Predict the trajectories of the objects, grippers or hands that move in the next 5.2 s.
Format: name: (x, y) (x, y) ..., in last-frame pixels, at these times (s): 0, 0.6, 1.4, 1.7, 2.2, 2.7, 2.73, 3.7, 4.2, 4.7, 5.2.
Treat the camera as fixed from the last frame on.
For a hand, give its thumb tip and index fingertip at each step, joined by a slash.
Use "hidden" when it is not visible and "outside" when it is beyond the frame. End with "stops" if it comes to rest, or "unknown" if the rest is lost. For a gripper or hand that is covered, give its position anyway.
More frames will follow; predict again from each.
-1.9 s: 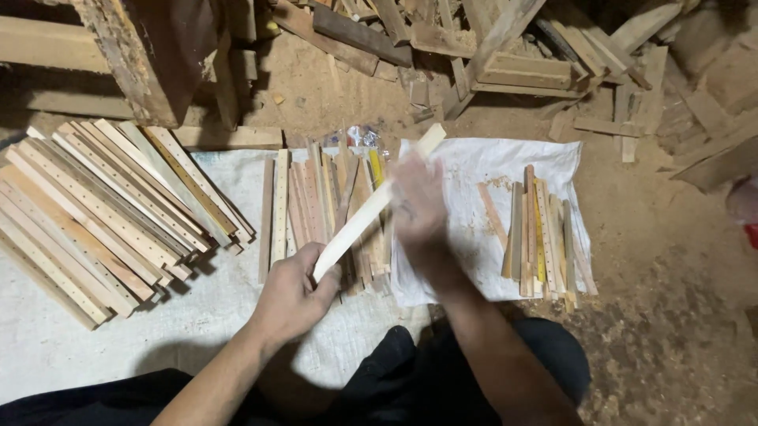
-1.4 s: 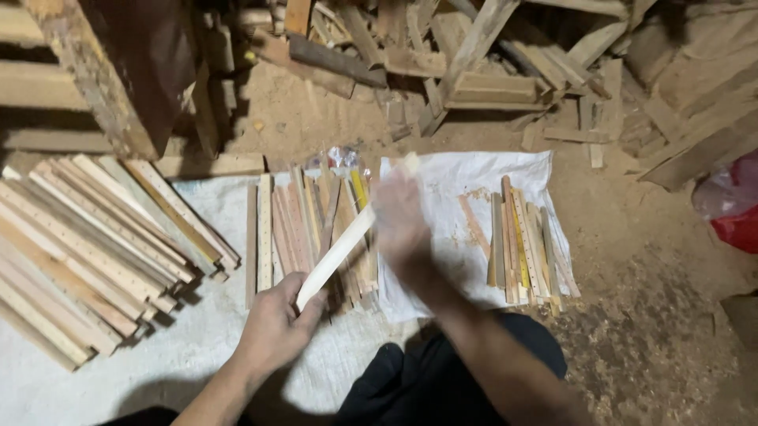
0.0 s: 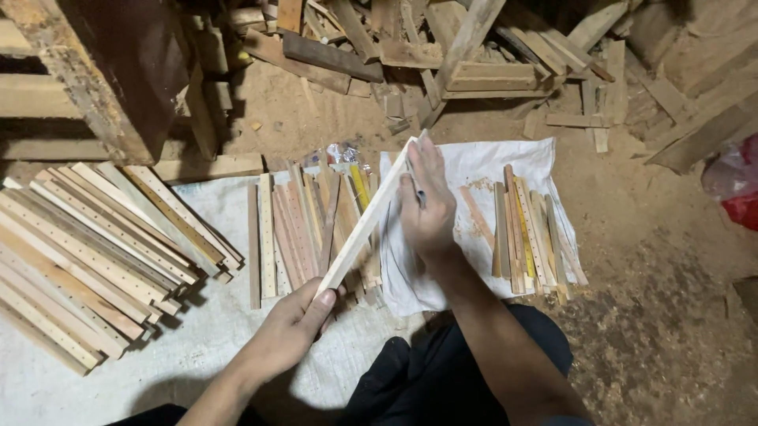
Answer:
pale cream wooden strip with holes: (367, 222) (348, 210) (353, 224) (354, 226) (345, 223) (348, 247) (347, 245) (341, 235) (346, 227) (357, 247) (247, 240)
folded piece of sandpaper: (416, 183) (332, 278) (360, 243) (366, 231) (352, 236) (397, 179) (392, 188) (355, 238) (368, 219) (409, 184) (364, 227)
left hand: (327, 292)/(340, 308) (300, 267)/(308, 318) (305, 274)/(329, 309) (307, 274)/(332, 302) (298, 271)/(325, 307) (309, 284)/(321, 325) (306, 283)/(319, 323) (305, 274)/(340, 308) (310, 277)/(330, 314) (321, 294)/(323, 308) (268, 254)/(283, 225)
right hand: (404, 178)/(413, 147) (331, 272)/(315, 248) (360, 235)/(336, 219) (347, 242)/(348, 211) (343, 236)/(336, 245) (389, 188)/(384, 163) (377, 202)/(371, 177) (342, 242)/(340, 228) (358, 220)/(344, 203) (407, 176)/(399, 181) (363, 225)/(350, 231)

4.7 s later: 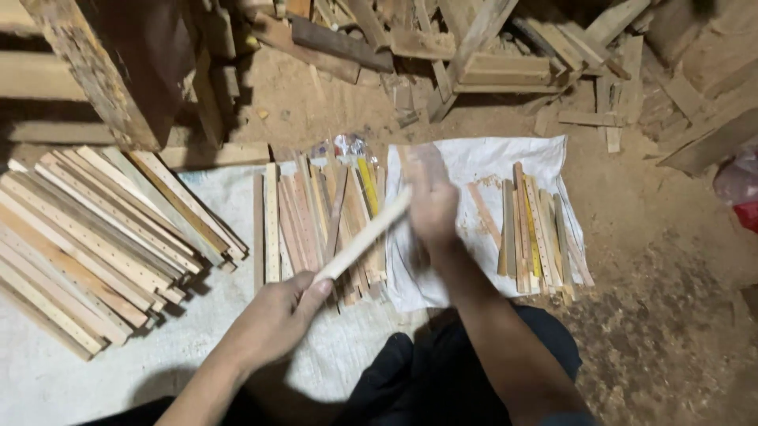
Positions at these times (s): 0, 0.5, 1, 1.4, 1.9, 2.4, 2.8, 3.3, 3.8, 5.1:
pale cream wooden strip with holes: (362, 238) (253, 228) (349, 210) (353, 225) (355, 227) (354, 226) (342, 233) (349, 237) (343, 235) (363, 204)
folded piece of sandpaper: (417, 175) (370, 218) (343, 246) (356, 236) (357, 237) (387, 200) (401, 195) (387, 217) (389, 198) (326, 268)
left hand: (325, 285)/(328, 299) (273, 243)/(288, 214) (332, 284)/(335, 289) (333, 297)/(340, 303) (320, 288)/(309, 286) (313, 288)/(301, 289) (295, 280)/(284, 266) (294, 280)/(283, 277) (318, 290)/(308, 290) (297, 275)/(301, 243)
right hand: (415, 167)/(407, 172) (369, 216)/(355, 222) (332, 244)/(317, 232) (349, 231)/(333, 235) (353, 230)/(341, 233) (372, 192)/(367, 201) (385, 196)/(384, 194) (376, 214)/(370, 212) (380, 192)/(381, 167) (320, 251)/(305, 235)

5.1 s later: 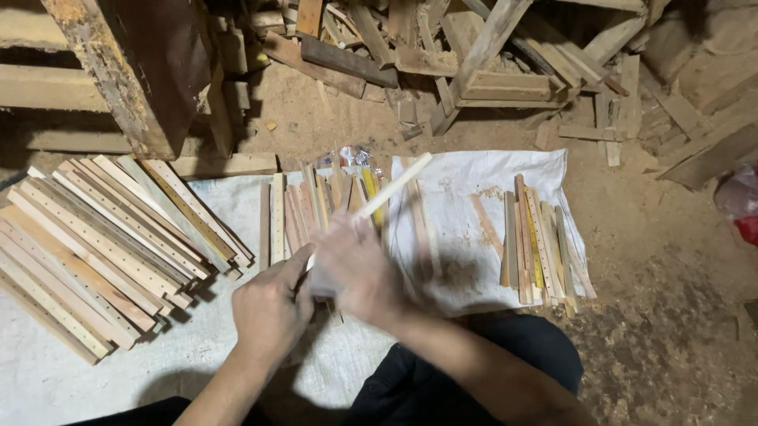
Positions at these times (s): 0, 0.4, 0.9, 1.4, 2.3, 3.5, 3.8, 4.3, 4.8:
pale cream wooden strip with holes: (365, 211) (359, 216) (362, 220) (356, 226) (184, 238) (151, 211) stops
pinkish-brown wooden strip with holes: (264, 237) (264, 237) (264, 237) (264, 237) (264, 237) (264, 237) (266, 231) (293, 192) (354, 201)
folded piece of sandpaper: (328, 270) (341, 248) (336, 257) (389, 195) (260, 275) (304, 228) (325, 255) (357, 198) (330, 253)
left hand: (300, 278)/(304, 247) (293, 267)/(292, 248) (314, 280)/(308, 265) (313, 268)/(322, 301) (233, 276)/(237, 277) (264, 260)/(263, 263) (271, 286)/(259, 284) (296, 246)/(296, 240) (316, 280)/(307, 268)
right hand: (323, 254)/(309, 238) (333, 238)/(333, 257) (329, 246)/(319, 239) (381, 195)/(372, 182) (245, 287)/(268, 296) (298, 221)/(304, 235) (319, 251)/(321, 270) (350, 192)/(352, 214) (339, 242)/(305, 224)

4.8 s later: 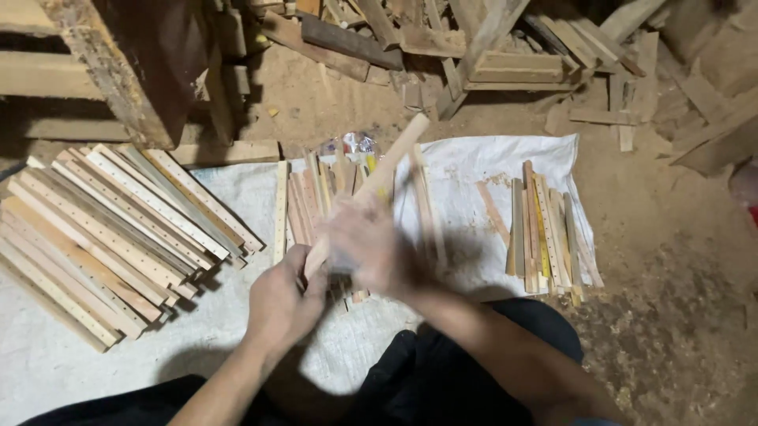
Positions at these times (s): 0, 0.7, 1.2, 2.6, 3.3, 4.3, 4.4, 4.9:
pinkish-brown wooden strip with holes: (366, 195) (372, 204) (367, 207) (367, 218) (286, 247) (356, 225) (356, 226) (362, 218)
folded piece of sandpaper: (341, 248) (350, 243) (401, 177) (408, 180) (401, 193) (382, 214) (397, 194) (342, 246)
left hand: (326, 275)/(317, 262) (324, 277)/(321, 267) (327, 281)/(333, 268) (317, 271)/(340, 289) (340, 268)/(337, 271) (317, 289)/(316, 268) (324, 284)/(312, 254) (323, 284)/(316, 286)
right hand: (350, 237)/(316, 218) (342, 246)/(335, 222) (391, 172)/(385, 159) (409, 185)/(398, 170) (386, 203)/(390, 193) (370, 206)/(359, 209) (395, 189)/(388, 168) (335, 240)/(329, 256)

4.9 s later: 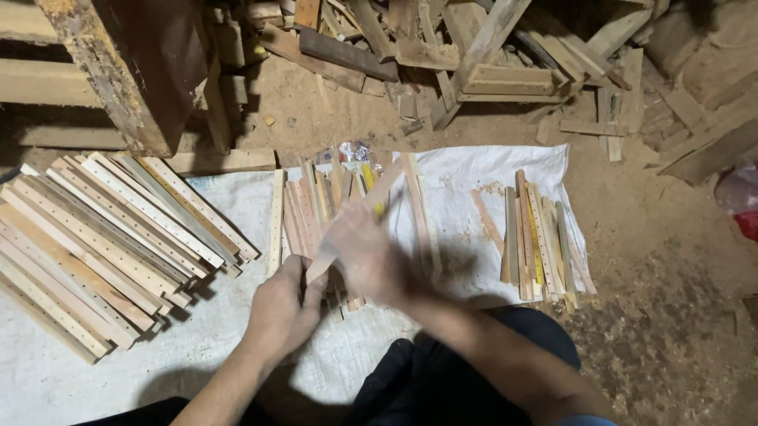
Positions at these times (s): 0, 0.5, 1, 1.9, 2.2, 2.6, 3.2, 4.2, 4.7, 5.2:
pinkish-brown wooden strip with holes: (355, 218) (351, 213) (345, 227) (170, 232) (107, 196) (138, 209) stops
golden-tan wooden strip with holes: hidden hidden hidden hidden hidden hidden hidden (351, 218) (353, 219) (388, 184)
folded piece of sandpaper: (336, 243) (333, 242) (388, 206) (240, 273) (188, 245) (192, 232) (392, 232) (391, 240) (394, 232) (381, 202)
left hand: (319, 282)/(311, 284) (294, 276)/(286, 270) (281, 267)/(278, 260) (216, 270)/(210, 263) (162, 244)/(149, 238) (166, 232)/(162, 228) (337, 249)/(333, 245) (364, 263)/(364, 259) (379, 252)/(363, 255) (370, 246)/(370, 252)
right hand: (329, 236)/(323, 252) (333, 234)/(315, 228) (379, 202)/(374, 199) (234, 295)/(260, 294) (179, 262)/(193, 254) (186, 243)/(198, 241) (381, 230)/(384, 240) (390, 240)/(391, 250) (391, 230)/(392, 242) (393, 187)/(387, 195)

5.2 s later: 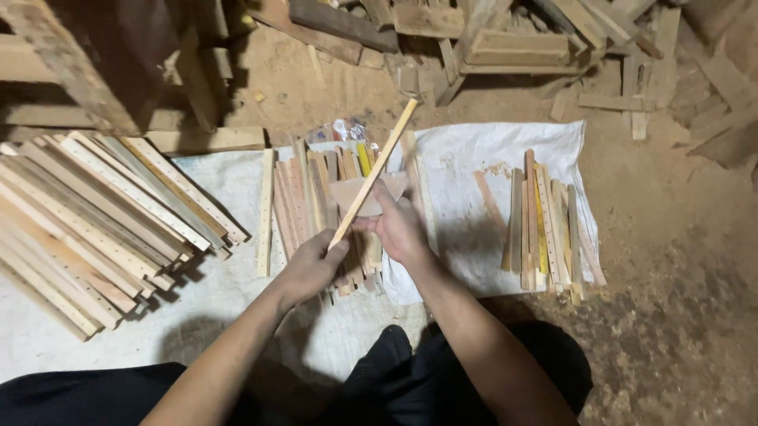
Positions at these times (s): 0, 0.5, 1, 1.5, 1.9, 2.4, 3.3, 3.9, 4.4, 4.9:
golden-tan wooden strip with holes: (372, 175) (364, 197) (365, 214) (345, 226) (348, 216) (353, 212) (365, 223) (350, 219) (347, 203) (355, 203)
folded piece of sandpaper: (365, 194) (347, 221) (415, 185) (409, 180) (365, 209) (350, 232) (430, 162) (393, 180) (325, 249) (342, 239)
left hand: (349, 244)/(351, 249) (313, 265)/(305, 250) (304, 273)/(296, 256) (307, 282)/(302, 259) (294, 272)/(309, 287) (291, 271)/(297, 293) (301, 269)/(311, 303) (295, 260)/(309, 290) (292, 256)/(302, 314) (295, 255)/(305, 309)
right hand: (377, 179)/(373, 186) (328, 231)/(325, 220) (403, 177)/(404, 167) (390, 179)/(397, 172) (346, 216)/(341, 194) (348, 230)/(333, 208) (412, 148)/(444, 129) (373, 202)/(374, 163) (319, 252)/(315, 232) (333, 254)/(319, 237)

